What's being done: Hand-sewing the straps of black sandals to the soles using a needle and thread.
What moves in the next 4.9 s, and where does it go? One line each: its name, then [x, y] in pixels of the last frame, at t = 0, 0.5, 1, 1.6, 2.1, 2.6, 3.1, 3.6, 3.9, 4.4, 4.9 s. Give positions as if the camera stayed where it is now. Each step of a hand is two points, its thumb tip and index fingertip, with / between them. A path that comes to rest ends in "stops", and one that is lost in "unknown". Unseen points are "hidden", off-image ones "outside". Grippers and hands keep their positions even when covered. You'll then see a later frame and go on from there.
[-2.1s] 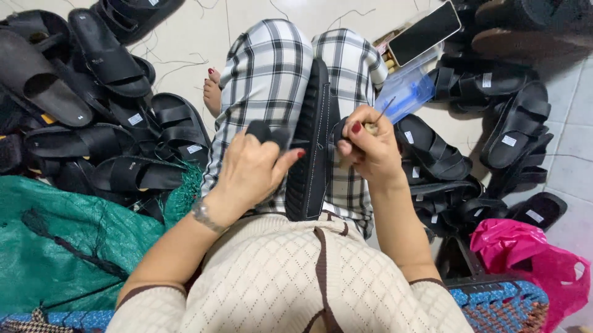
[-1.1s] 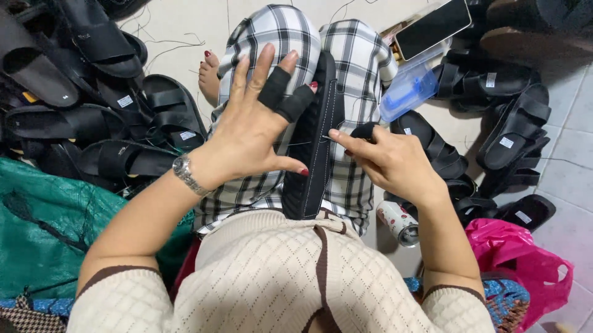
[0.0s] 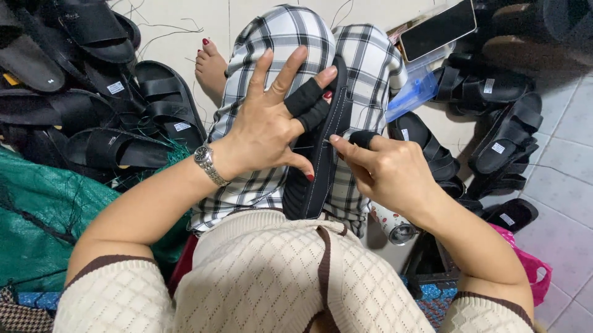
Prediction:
wooden-handled sewing awl: [357, 150] [357, 144] [352, 146] [371, 166] [357, 166] [518, 165] [406, 142] [430, 103] [365, 146] [365, 146] [359, 146]
sewing thread: [310, 146] [310, 149] [314, 145] [333, 149] [336, 145] [331, 144] [345, 150] [326, 142] [311, 141] [311, 141] [312, 137]
left hand: [309, 178]/[335, 94] [305, 161]/[291, 160] [325, 169]/[311, 159] [327, 178]/[299, 144] [314, 167]/[311, 131] [173, 94]/[157, 94] [329, 182]/[317, 183] [223, 167]/[215, 178] [246, 116]/[224, 70] [307, 170]/[332, 88] [307, 173]/[338, 90]
right hand: [356, 161]/[336, 139] [347, 146]/[349, 140] [349, 154]/[342, 143] [339, 166]/[340, 156] [353, 148]/[347, 139] [507, 143]/[530, 133] [385, 148]/[377, 153] [406, 101]/[415, 89] [367, 154]/[348, 131] [368, 153]/[342, 130] [357, 154]/[340, 132]

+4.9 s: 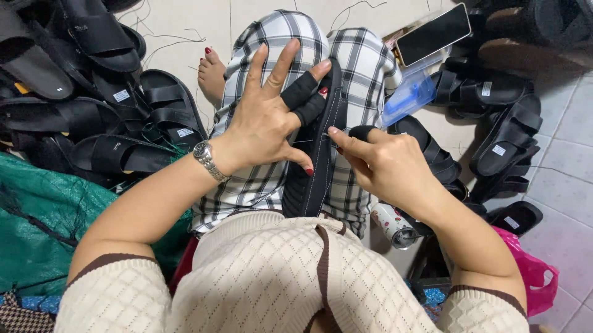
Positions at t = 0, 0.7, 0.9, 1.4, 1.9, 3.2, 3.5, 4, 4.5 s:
wooden-handled sewing awl: [354, 143] [349, 134] [350, 134] [393, 161] [392, 180] [404, 132] [387, 114] [364, 144] [366, 140]
sewing thread: [308, 135] [310, 128] [313, 127] [339, 136] [342, 148] [334, 141] [324, 142] [310, 139] [310, 139]
left hand: [305, 171]/[333, 89] [303, 142]/[308, 126] [320, 159]/[312, 143] [313, 162]/[281, 105] [331, 175]/[317, 114] [311, 150]/[301, 150] [298, 178]/[269, 187] [288, 139]/[260, 89] [312, 164]/[331, 83]
right hand: [352, 151]/[335, 130] [342, 138]/[347, 138] [345, 139]/[344, 133] [350, 172]/[382, 135] [371, 192]/[368, 187] [386, 133]/[378, 140] [370, 93]/[369, 103] [363, 153]/[343, 129] [370, 148]/[342, 127]

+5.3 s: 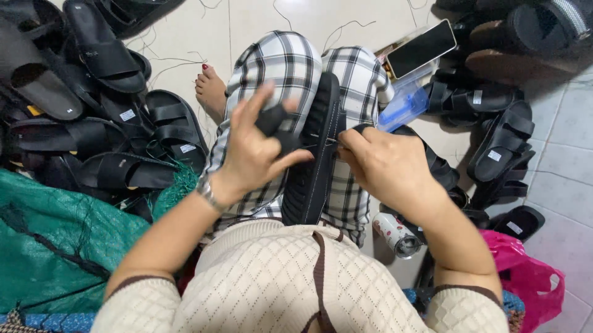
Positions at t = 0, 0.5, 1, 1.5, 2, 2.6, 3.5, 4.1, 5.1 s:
wooden-handled sewing awl: [347, 144] [347, 144] [358, 152] [350, 145] [346, 144] [403, 165] [503, 139] [400, 138] [359, 144]
sewing thread: [309, 146] [316, 143] [306, 139] [303, 136] [312, 142] [335, 144] [331, 140] [340, 145] [309, 139]
left hand: [314, 165]/[299, 128] [319, 165]/[312, 149] [300, 146]/[301, 130] [281, 150]/[257, 143] [304, 151]/[309, 137] [311, 161]/[293, 129] [194, 106]/[169, 83] [320, 159]/[314, 164] [311, 168]/[323, 83]
right hand: [347, 154]/[342, 139] [345, 151]/[345, 141] [356, 154]/[326, 130] [346, 149]/[338, 124] [345, 147]/[345, 135] [365, 180]/[381, 141] [488, 132]/[493, 119] [381, 137]/[369, 144] [362, 151]/[341, 128]

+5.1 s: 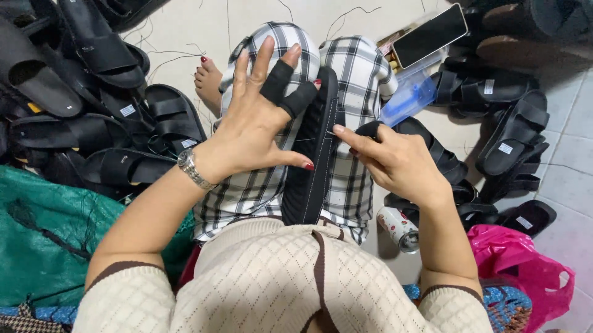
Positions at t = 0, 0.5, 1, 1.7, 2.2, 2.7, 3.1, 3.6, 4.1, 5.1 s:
black sandal with white stitching: [310, 147] [309, 147] [307, 149] [325, 149] stops
wooden-handled sewing awl: [358, 143] [357, 141] [346, 143] [337, 149] [331, 154] [351, 152] [441, 156] [463, 165] [439, 133] [446, 123]
sewing thread: [306, 140] hidden hidden hidden hidden [314, 123] [271, 122] [249, 116] [223, 112] hidden
black cross-strap sandal with sticker: [512, 133] [512, 133] [512, 133] [512, 133] [512, 133] [512, 133] [512, 133] [512, 133] [486, 119] [477, 151]
left hand: [309, 169]/[317, 82] [311, 169]/[325, 87] [318, 172]/[316, 101] [320, 167]/[288, 159] [279, 155]/[266, 104] [290, 151]/[274, 99] [261, 150]/[248, 103] [241, 144]/[226, 94] [216, 128]/[203, 78] unknown
right hand: [361, 150]/[339, 127] [362, 151]/[333, 126] [340, 145]/[329, 128] [350, 146]/[336, 128] [325, 161]/[332, 133] [359, 162]/[339, 155] [453, 146]/[455, 151] [476, 160]/[476, 159] [467, 127]/[457, 128] [466, 124]/[462, 126]

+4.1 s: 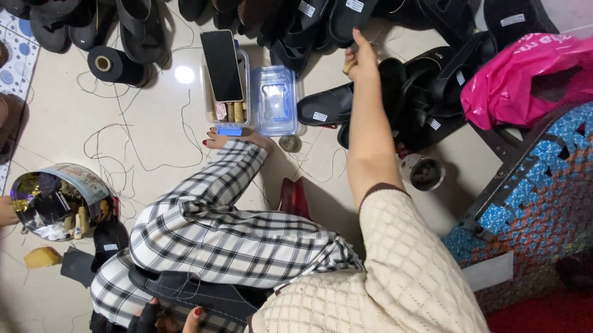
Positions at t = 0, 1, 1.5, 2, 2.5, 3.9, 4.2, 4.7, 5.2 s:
black sandal with white stitching: [199, 296] [199, 296] [199, 296] [199, 296] [199, 296] [199, 296] [199, 296] [205, 277] [210, 263]
wooden-handled sewing awl: [350, 63] [358, 31] [348, 67] [321, 136] [326, 161] [218, 202] [216, 207] [194, 208] [172, 209]
sewing thread: [193, 285] hidden hidden hidden [199, 270] hidden [178, 253] hidden hidden
black wide-strap slide sandal: hidden [353, 15] [359, 5] [271, 87] [257, 126] hidden [247, 86] stops
black cross-strap sandal with sticker: [350, 17] [386, 38] [386, 38] [386, 38] [386, 38] [386, 38] hidden hidden hidden
right hand: [358, 29]/[356, 39] [372, 7]/[371, 14] [359, 39]/[357, 42] [307, 148]/[303, 122] [312, 168]/[307, 141] [216, 210]/[201, 199] [198, 219]/[181, 214] outside [162, 228]/[137, 217]

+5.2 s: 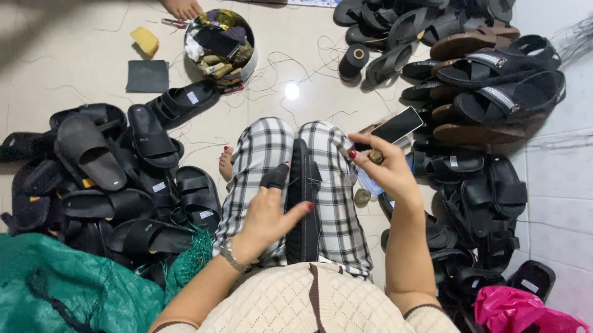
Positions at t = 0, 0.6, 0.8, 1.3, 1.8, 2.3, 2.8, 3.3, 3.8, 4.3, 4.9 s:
black sandal with white stitching: [302, 200] [300, 184] [297, 179] [311, 191] [318, 197] [315, 197] [315, 197] [315, 197] [315, 197] [315, 197] [312, 187]
wooden-handled sewing awl: [373, 155] [381, 171] [383, 176] [390, 190] [380, 204] [358, 195] [369, 194] [366, 164] [362, 166] [343, 158] [319, 144]
sewing thread: hidden hidden hidden [321, 187] [334, 195] [328, 188] [328, 187] [323, 184] [315, 192] hidden hidden
left hand: [312, 212]/[292, 178] [313, 215]/[291, 198] [308, 212]/[291, 202] [323, 228]/[292, 223] [330, 233]/[302, 225] [295, 199]/[294, 188] [278, 190]/[271, 186] [304, 194]/[291, 202] [296, 235]/[275, 254] [304, 241]/[284, 247] [320, 235]/[297, 226]
right hand: [347, 154]/[344, 133] [265, 44]/outside [244, 24]/outside [359, 199]/[359, 168] [355, 214]/[355, 216] [359, 183]/[352, 179] [362, 191]/[362, 167] [352, 160]/[346, 168] [343, 157]/[341, 166] [321, 151]/[335, 143] [306, 145]/[317, 128]

